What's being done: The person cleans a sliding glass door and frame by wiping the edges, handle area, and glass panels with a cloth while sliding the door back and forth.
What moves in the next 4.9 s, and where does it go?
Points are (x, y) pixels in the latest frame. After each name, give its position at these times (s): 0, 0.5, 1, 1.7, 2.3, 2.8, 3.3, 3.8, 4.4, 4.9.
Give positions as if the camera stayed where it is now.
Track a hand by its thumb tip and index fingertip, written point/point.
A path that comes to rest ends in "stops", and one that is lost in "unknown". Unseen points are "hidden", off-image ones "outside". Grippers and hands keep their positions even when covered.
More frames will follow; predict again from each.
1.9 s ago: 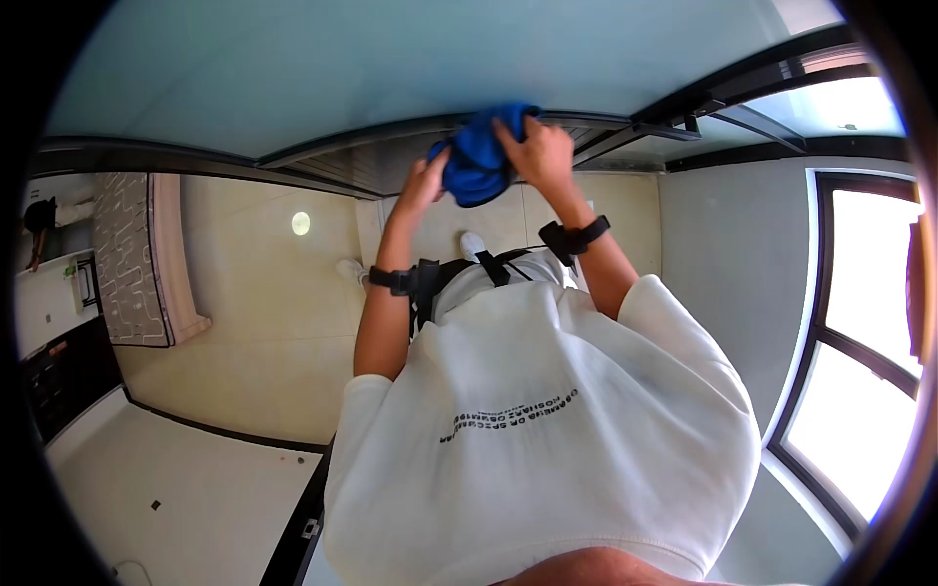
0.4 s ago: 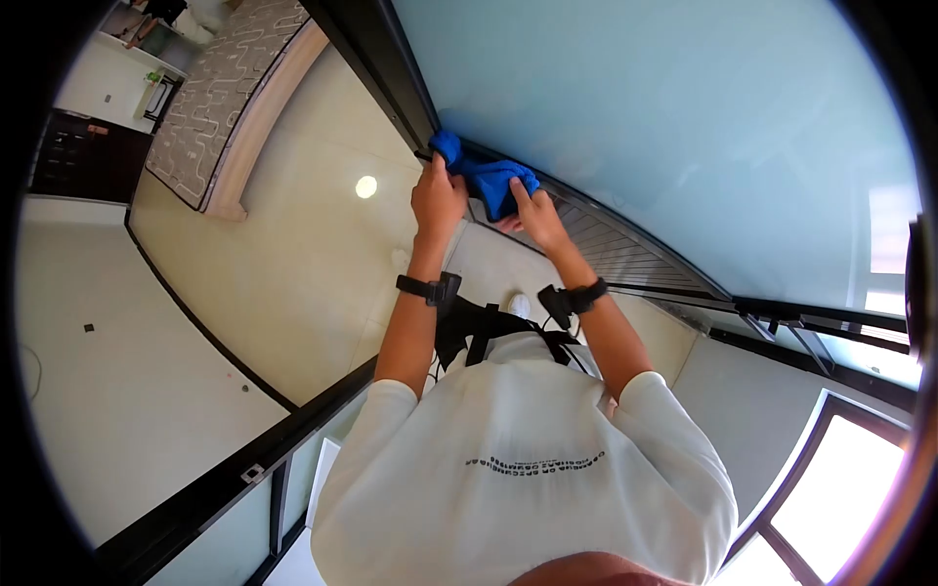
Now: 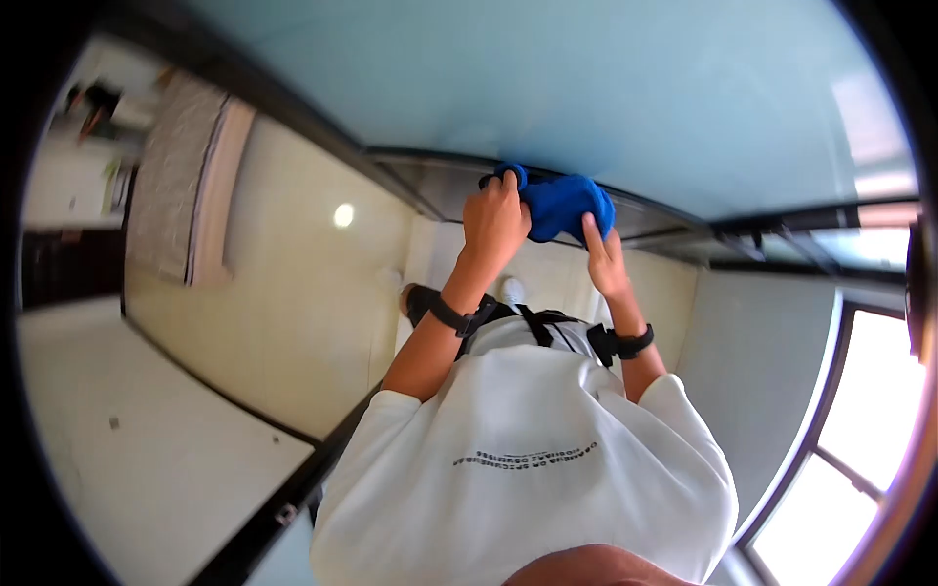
blue microfiber cloth: (561, 205) (654, 208) (410, 169) (176, 49) hidden hidden (240, 19) (230, 46) (224, 35) (201, 45)
left hand: (513, 198)/(507, 188) (617, 250)/(615, 224) (362, 188)/(351, 191) (120, 75)/(99, 57) (179, 66)/(103, 52) (185, 62)/(118, 40) (182, 64)/(140, 28) (168, 66)/(149, 25) (174, 65)/(154, 26) (167, 62)/(143, 36)
right hand: (578, 207)/(571, 200) (643, 219)/(656, 212) (380, 192)/(388, 166) (165, 95)/(157, 77) unknown

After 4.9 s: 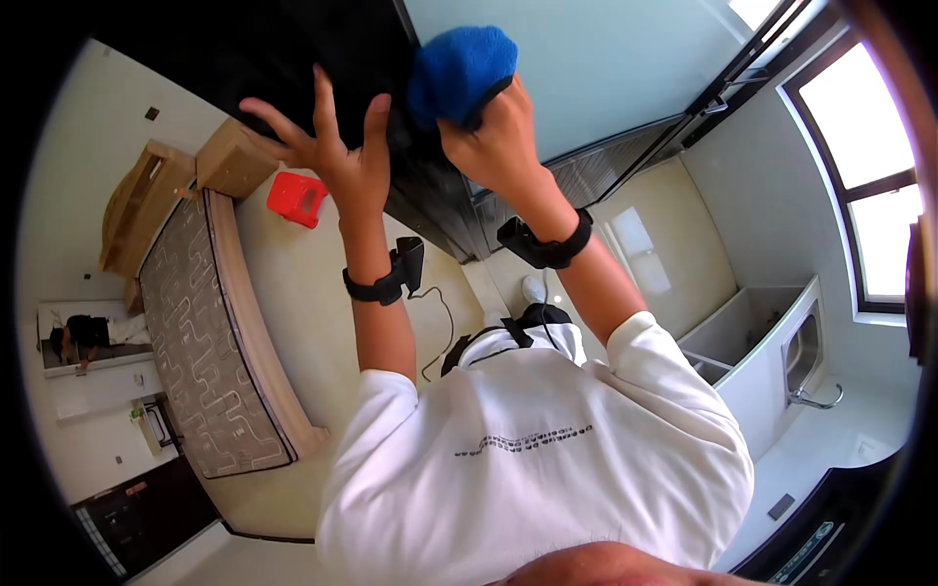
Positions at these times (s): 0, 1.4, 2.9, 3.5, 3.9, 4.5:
blue microfiber cloth: (462, 73) (721, 72) (665, 129) (677, 121) (656, 148) (560, 185)
left hand: (388, 96)/(333, 68) (679, 141)/(679, 112) (649, 144)/(639, 137) (664, 153)/(652, 119) (639, 166)/(638, 136) (528, 195)/(504, 180)
right hand: (447, 116)/(439, 93) (731, 63)/(731, 54) (662, 134)/(666, 120) (678, 119)/(680, 112) (658, 150)/(656, 142) (600, 194)/(593, 180)

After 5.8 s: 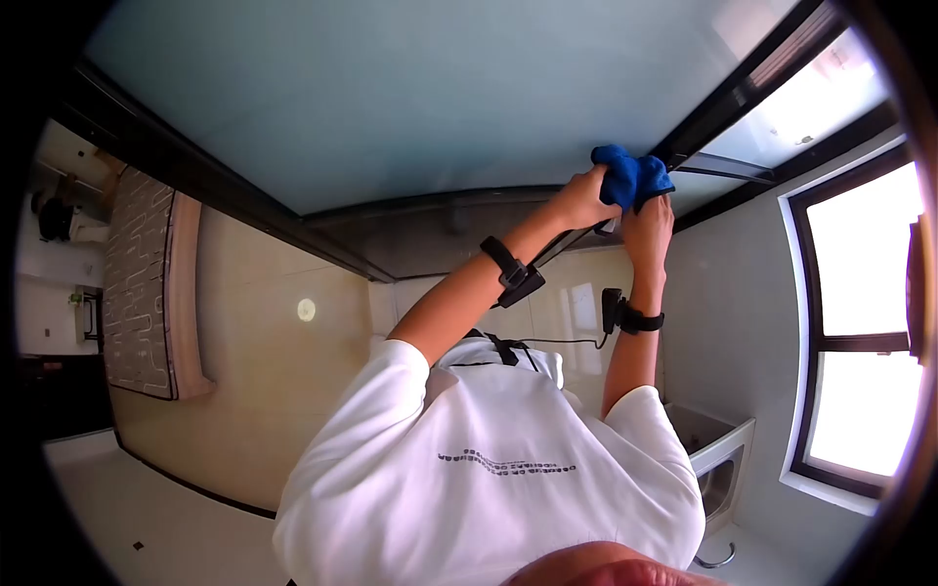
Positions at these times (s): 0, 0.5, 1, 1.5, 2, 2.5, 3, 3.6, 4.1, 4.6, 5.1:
blue microfiber cloth: (630, 176) (526, 162) (380, 191) (199, 183) (130, 126) (108, 134) hidden (96, 133) (120, 171) (131, 152) (88, 128)
left hand: (624, 204)/(614, 164) (500, 198)/(492, 165) (326, 202)/(336, 193) (168, 192)/(151, 185) (129, 152)/(101, 117) (116, 168)/(87, 165) (138, 129)/(92, 108) (123, 161)/(95, 121) (128, 197)/(98, 179) (132, 190)/(141, 176) (89, 143)/(73, 129)
right hand: (636, 197)/(648, 168) (549, 183)/(550, 169) (394, 188)/(402, 153) (216, 178)/(224, 130) (125, 172)/(133, 98) (119, 112)/(114, 78) unknown

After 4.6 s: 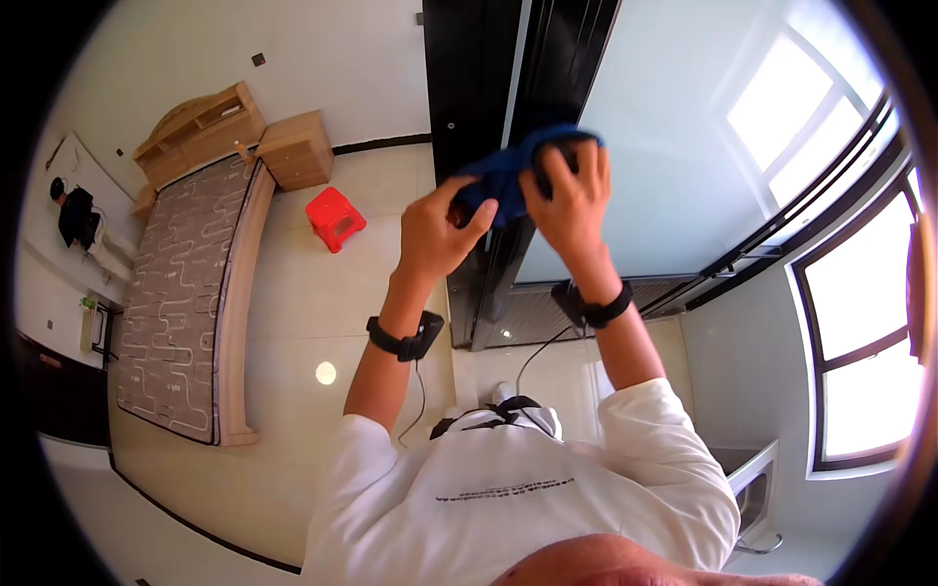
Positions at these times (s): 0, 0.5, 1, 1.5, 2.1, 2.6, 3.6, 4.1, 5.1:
blue microfiber cloth: (516, 171) (535, 117) (525, 177) (521, 224) (512, 205) (513, 213) (510, 213) (505, 206) (504, 173)
left hand: (489, 205)/(474, 195) (474, 120)/(476, 86) (475, 211)/(466, 201) (475, 251)/(464, 248) (476, 192)/(477, 140) (495, 223)/(481, 175) (479, 224)/(466, 166) (474, 224)/(457, 168) (463, 167)/(395, 127)
right hand: (524, 180)/(530, 168) (536, 123)/(568, 103) (503, 191)/(533, 169) (489, 233)/(516, 208) (513, 218)/(536, 176) (517, 218)/(539, 180) (512, 259)/(531, 208) (515, 243)/(535, 195) (522, 198)/(543, 160)

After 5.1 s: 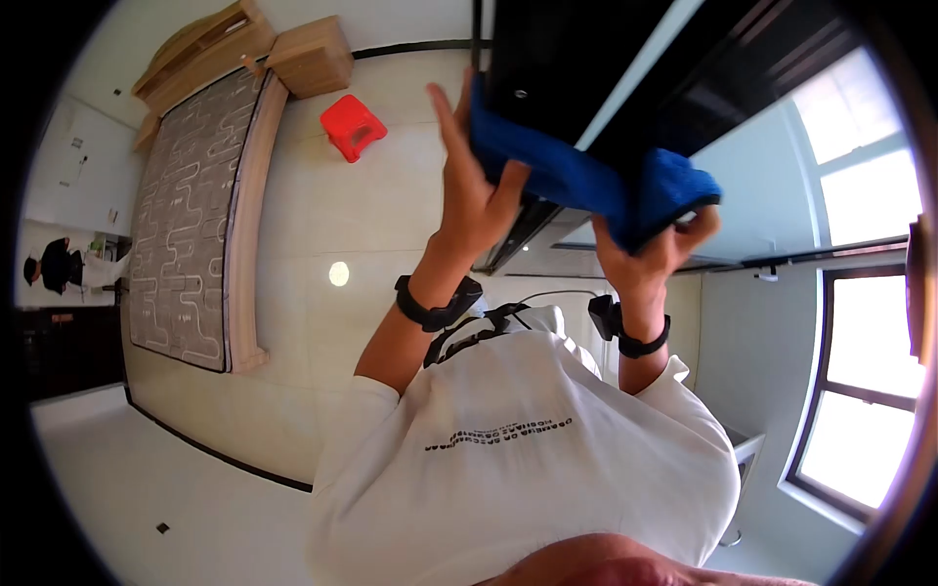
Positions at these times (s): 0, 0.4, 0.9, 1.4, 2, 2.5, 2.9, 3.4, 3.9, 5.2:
blue microfiber cloth: (594, 179) (562, 207) (546, 196) (528, 176) (494, 151) (500, 113) (521, 77) (513, 144) (553, 27) (584, 11)
left hand: (538, 155)/(442, 83) (501, 214)/(485, 154) (501, 200)/(511, 144) (476, 158)/(495, 134) (464, 100)/(483, 97) (512, 81)/(516, 84) (512, 66)/(521, 63) (518, 132)/(529, 138) (594, 38)/(601, 39) (541, 30)/(571, 48)
right hand: (607, 207)/(650, 176) (562, 229)/(567, 221) (524, 203)/(550, 189) (530, 170)/(562, 175) (507, 180)/(521, 156) (516, 115)/(523, 118) (536, 89)/(532, 84) (524, 138)/(511, 160) (568, 36)/(525, 23) outside

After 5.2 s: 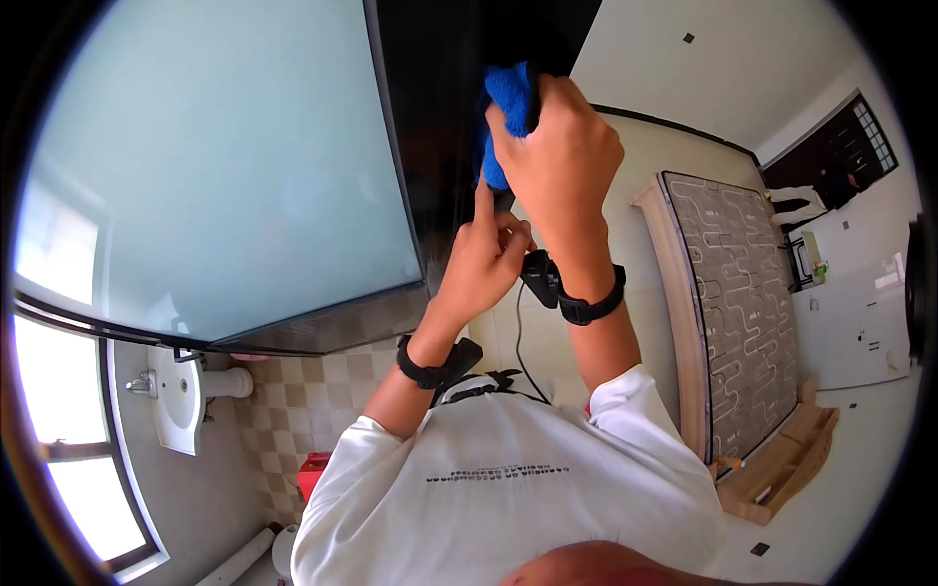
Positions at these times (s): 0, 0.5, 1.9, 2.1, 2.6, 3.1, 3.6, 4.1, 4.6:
blue microfiber cloth: (507, 114) (483, 191) (481, 135) (471, 159) (458, 212) (438, 162) (442, 197) (464, 243) (473, 234)
left hand: (513, 227)/(493, 162) (474, 245)/(481, 232) (449, 200)/(429, 147) (443, 216)/(433, 167) (425, 240)/(428, 217) (393, 134)/(419, 71) (421, 151)/(437, 90) (446, 214)/(478, 175) (446, 211)/(443, 123)
right hand: (499, 110)/(525, 109) (480, 178)/(508, 176) (463, 135)/(493, 101) (463, 162)/(480, 132) (452, 225)/(462, 194) (451, 258)/(452, 227) (451, 296)/(453, 262) (494, 287)/(487, 276) (493, 292)/(512, 239)

